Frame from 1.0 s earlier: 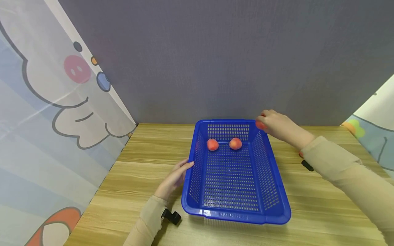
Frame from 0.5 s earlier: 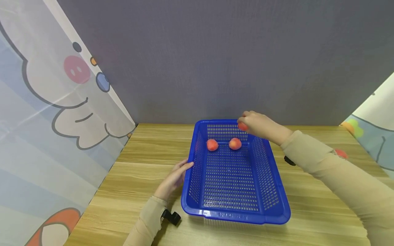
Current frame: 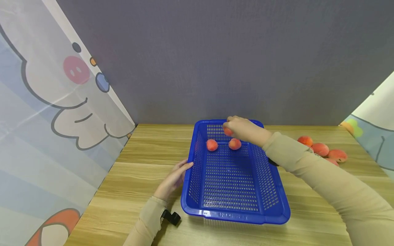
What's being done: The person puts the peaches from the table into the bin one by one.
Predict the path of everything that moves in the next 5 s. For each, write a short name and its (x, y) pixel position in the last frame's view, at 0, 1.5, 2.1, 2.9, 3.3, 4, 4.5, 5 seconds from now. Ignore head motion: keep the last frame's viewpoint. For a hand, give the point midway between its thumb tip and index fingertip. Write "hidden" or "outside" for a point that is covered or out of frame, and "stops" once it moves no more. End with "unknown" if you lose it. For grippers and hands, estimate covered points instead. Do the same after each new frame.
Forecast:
peach: (228, 131) (209, 150) (208, 154) (208, 155) stops
right hand: (230, 134) (209, 154) (208, 157) stops

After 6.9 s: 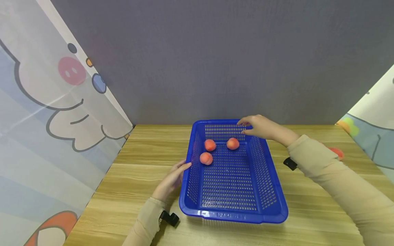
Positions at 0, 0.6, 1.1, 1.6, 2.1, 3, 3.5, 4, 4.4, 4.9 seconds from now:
right hand: (242, 129) (268, 123) (283, 126) (294, 132) (299, 138) (302, 147) (302, 148) (303, 149) (301, 150) (299, 146)

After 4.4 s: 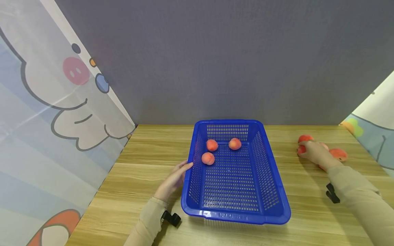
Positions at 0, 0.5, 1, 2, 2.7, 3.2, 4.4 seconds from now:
peach: (302, 150) (301, 145) (299, 137) (283, 126) (268, 122) (256, 121) (236, 134)
right hand: (304, 150) (301, 147) (301, 137) (283, 126) (268, 122) (257, 121) (236, 137)

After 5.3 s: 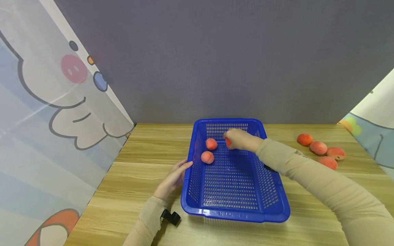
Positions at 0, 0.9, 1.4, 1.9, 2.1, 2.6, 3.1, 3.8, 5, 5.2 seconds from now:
peach: (230, 143) (229, 151) hidden hidden hidden hidden hidden hidden (240, 159) (240, 159)
right hand: (230, 146) (231, 152) (230, 155) (230, 157) (230, 158) (230, 158) (228, 158) (225, 157) (228, 155) (226, 153)

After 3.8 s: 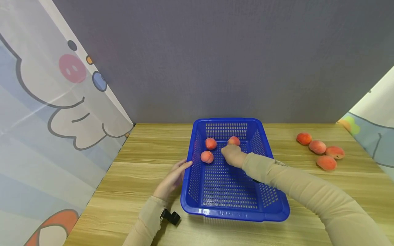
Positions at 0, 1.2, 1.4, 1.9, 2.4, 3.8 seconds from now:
right hand: (225, 157) (228, 155) (226, 152) (230, 139) (247, 123) (305, 121)

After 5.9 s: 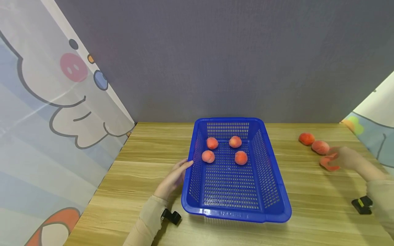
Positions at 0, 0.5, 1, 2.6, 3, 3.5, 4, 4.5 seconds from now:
peach: (329, 163) (329, 164) (328, 164) hidden (315, 145) (303, 136) (286, 132) (267, 130)

